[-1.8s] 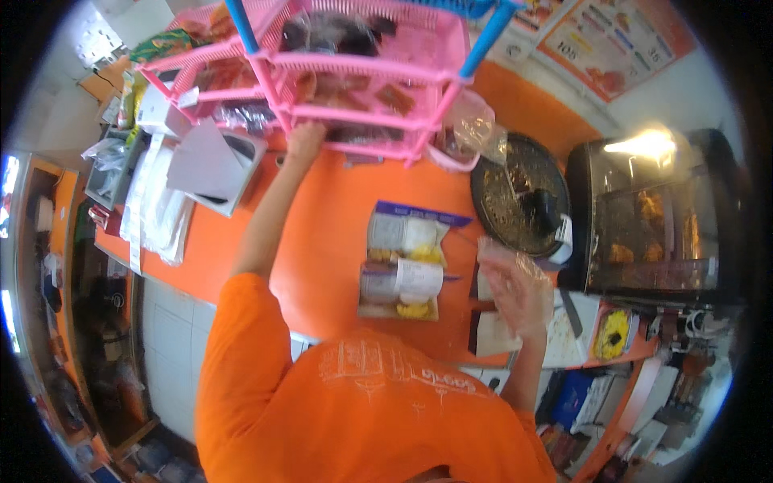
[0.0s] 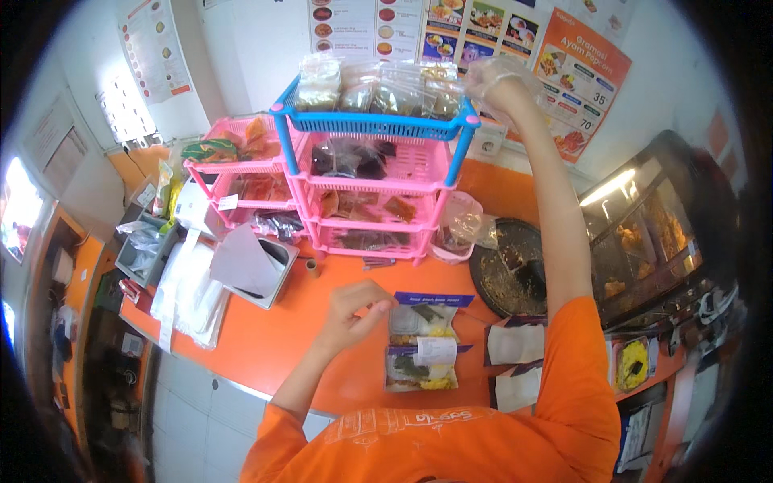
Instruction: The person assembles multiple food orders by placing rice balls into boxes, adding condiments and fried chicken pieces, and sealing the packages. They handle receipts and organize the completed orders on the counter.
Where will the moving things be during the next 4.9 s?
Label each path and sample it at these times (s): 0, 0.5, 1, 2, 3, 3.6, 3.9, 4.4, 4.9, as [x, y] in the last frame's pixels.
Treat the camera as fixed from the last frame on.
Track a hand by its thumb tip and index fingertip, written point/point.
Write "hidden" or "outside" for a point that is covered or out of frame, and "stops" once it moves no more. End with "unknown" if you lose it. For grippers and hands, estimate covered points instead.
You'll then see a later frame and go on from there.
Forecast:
sliding glass door with red handle: hidden hidden hidden hidden [672, 306] [690, 320] [698, 308] stops
clear bag of brown sauce: [449, 87] [436, 61] [379, 225] [422, 388] stops
clear bag of brown sauce: hidden [447, 76] [413, 207] [398, 310] hidden hidden hidden hidden hidden
left hand: [391, 303]/[391, 304] [402, 155]/[385, 126] [367, 209]/[382, 212] [377, 368]/[370, 363] [480, 420]/[468, 422] [664, 317]/[672, 306] [665, 297]/[673, 291] [669, 314]/[670, 313] [686, 333]/[690, 322]
right hand: [463, 89]/[472, 75] [440, 66]/[449, 66] [426, 189]/[431, 181] [442, 317]/[448, 309] [579, 429]/[574, 423] [696, 320]/[699, 316] [696, 307]/[698, 303] [698, 254]/[702, 249] [697, 238]/[700, 235]

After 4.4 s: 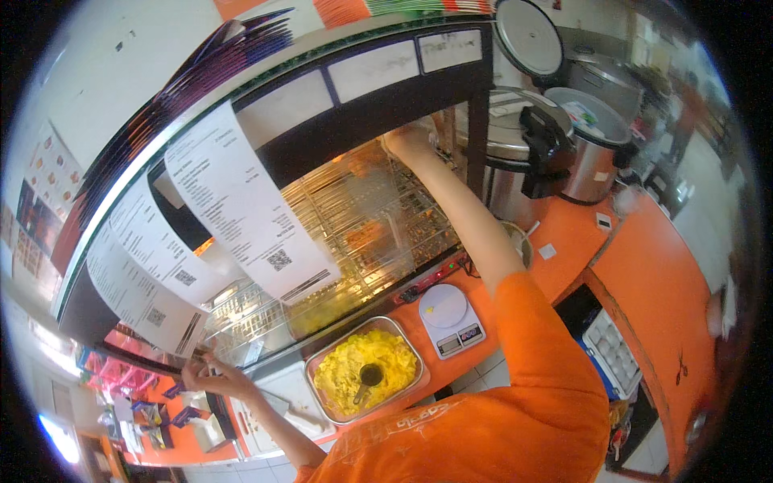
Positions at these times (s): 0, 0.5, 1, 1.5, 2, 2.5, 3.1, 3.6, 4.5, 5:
large kitchen knife: [280, 406] [280, 406] [280, 406] [280, 406] [280, 406] [280, 406] [311, 399] [289, 417] [289, 427] [293, 423]
fried chicken cutlet: hidden hidden hidden [493, 266] [258, 422] [231, 424] [245, 411] [253, 422] stops
fried chicken cutlet: hidden hidden hidden [533, 278] [270, 434] [263, 424] [264, 415] [278, 422] stops
sliding glass door with red handle: [344, 248] [344, 248] [354, 241] [412, 199] [305, 291] hidden hidden hidden hidden hidden
left hand: [210, 352]/[193, 358] [400, 299]/[383, 277] [428, 267]/[413, 242] [441, 275]/[447, 260] [217, 422]/[222, 419] [236, 438]/[232, 432] [273, 425]/[247, 408] [243, 402]/[238, 395] [260, 406]/[257, 395] [259, 403]/[256, 392]
right hand: [380, 122]/[383, 106] [359, 108]/[368, 93] [380, 132]/[394, 113] [527, 273]/[550, 265] [273, 420]/[264, 404] [265, 420]/[259, 401] [342, 423]/[338, 410] [314, 427]/[311, 417] [312, 437]/[308, 427] [317, 434]/[310, 425]

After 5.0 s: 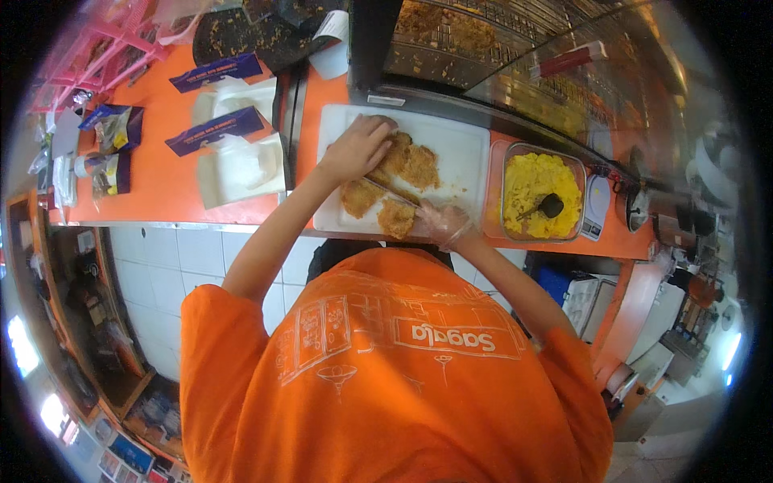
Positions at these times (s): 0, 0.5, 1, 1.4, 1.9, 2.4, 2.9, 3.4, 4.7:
purple-lidded meal box: [240, 169] [240, 169] [240, 169] [240, 169] [240, 169] [240, 169] [240, 169] [240, 169] [265, 165]
large kitchen knife: [396, 194] [387, 210] [420, 165] [418, 161] [421, 161] [440, 164] [441, 168] [374, 115] [335, 122]
fried chicken cutlet: [367, 185] [375, 181] [372, 172] [372, 172] [372, 172] [372, 172] [372, 172] [372, 172] [388, 155]
left hand: [390, 148]/[396, 129] [380, 163]/[387, 144] [412, 131]/[412, 126] [414, 133]/[415, 128] [421, 126]/[415, 123] [448, 133]/[445, 133] [442, 132]/[443, 124] [190, 238]/[211, 216] [223, 177]/[218, 161]
right hand: [424, 225]/[420, 208] [419, 237]/[416, 219] [439, 194]/[440, 186] [435, 195]/[432, 186] [427, 183]/[429, 173] [446, 192]/[450, 198] [443, 184]/[446, 180] [414, 127]/[427, 128] [383, 157]/[386, 136]

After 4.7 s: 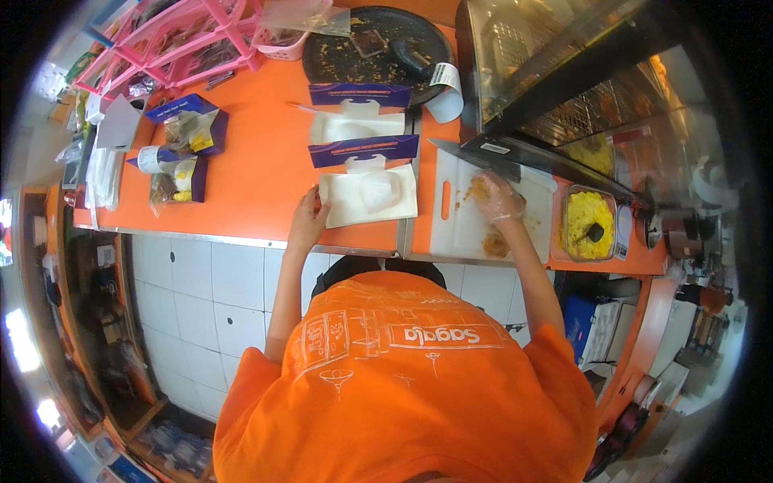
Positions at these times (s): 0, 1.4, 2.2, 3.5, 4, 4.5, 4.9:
small black scoop: [594, 232] [594, 232] [594, 232] [594, 232] [590, 229] [575, 220] [582, 227]
fried chicken cutlet: [486, 193] [342, 198] stops
fried chicken cutlet: [495, 242] [503, 225] [450, 173] [335, 134] stops
left hand: [328, 200]/[318, 184] [321, 172]/[293, 144] [360, 227]/[372, 215] [310, 148]/[309, 136] [245, 168]/[242, 159] [322, 140]/[304, 126] [383, 129]/[362, 113]
right hand: [476, 195]/[479, 177] [493, 264]/[502, 196] [440, 170]/[437, 152] [417, 142]/[411, 137] [586, 234]/[601, 230] [562, 222]/[579, 216] [569, 232]/[581, 225]

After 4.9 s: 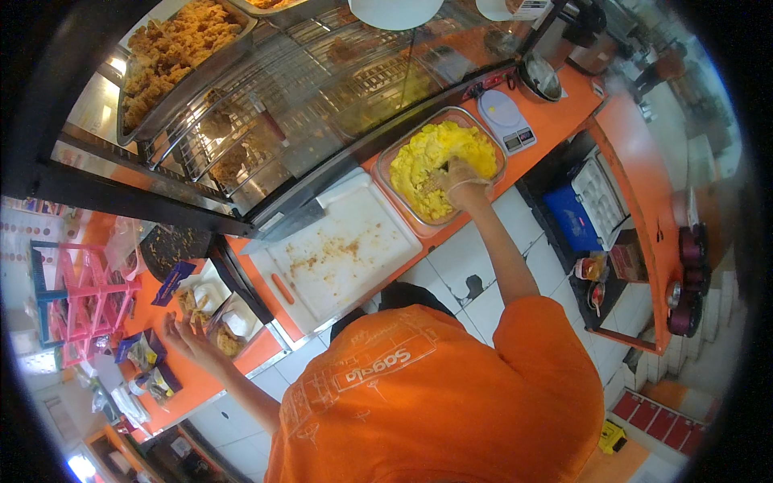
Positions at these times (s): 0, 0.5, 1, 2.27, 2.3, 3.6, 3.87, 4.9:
small black scoop: [447, 168] [438, 179] [432, 178] [234, 334] [234, 334] [417, 190] [441, 170] [444, 181]
left hand: [174, 322]/[167, 314] [182, 320]/[173, 313] [181, 331]/[175, 324] [293, 356]/[289, 344] [295, 357]/[291, 345] [410, 205]/[405, 190] [405, 206]/[407, 202] unknown
right hand: [439, 185]/[450, 164] [432, 189]/[442, 168] [429, 184]/[440, 165] [271, 320]/[244, 316] [272, 321]/[246, 316] [409, 200]/[415, 176] [437, 187]/[440, 168] [443, 181]/[447, 174]

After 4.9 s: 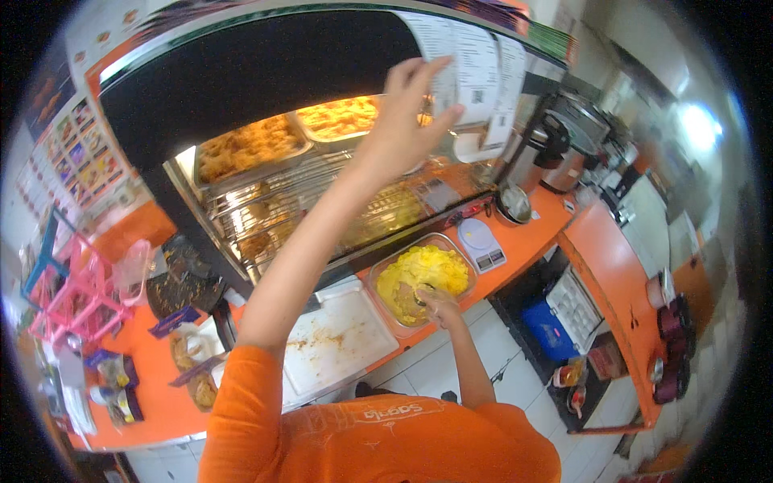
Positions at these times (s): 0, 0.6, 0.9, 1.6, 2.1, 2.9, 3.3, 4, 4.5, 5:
purple-lidded meal box: [205, 386] [205, 386] [205, 386] [220, 387] [149, 394] stops
purple-lidded meal box: [193, 343] [193, 343] [193, 343] [185, 354] [135, 356] stops
small black scoop: [423, 293] [280, 326] [212, 333] [209, 332] [233, 331] [284, 326] stops
long receipt with QR code: [459, 66] [247, 408] [211, 450] [227, 432] [152, 423] [117, 364] stops
green sauce packet: hidden hidden hidden hidden hidden hidden hidden [94, 364] [134, 420] [146, 402]
green sauce packet: hidden hidden hidden hidden hidden hidden hidden [105, 346] [166, 328] hidden
left hand: [457, 110]/[447, 68] [227, 385]/[220, 373] [197, 424]/[198, 419] [194, 401]/[201, 411] [131, 403]/[132, 400] [121, 322]/[120, 319] [125, 310]/[125, 308] [96, 364]/[95, 361] [130, 415]/[132, 411] [144, 405]/[136, 395]
right hand: [422, 294]/[426, 289] [281, 326]/[285, 319] [234, 333]/[213, 326] [214, 338]/[212, 327] [233, 337]/[235, 317] [291, 341]/[300, 325] [273, 352]/[284, 343] [115, 351]/[115, 338] [165, 337]/[170, 326] [204, 354]/[221, 353]

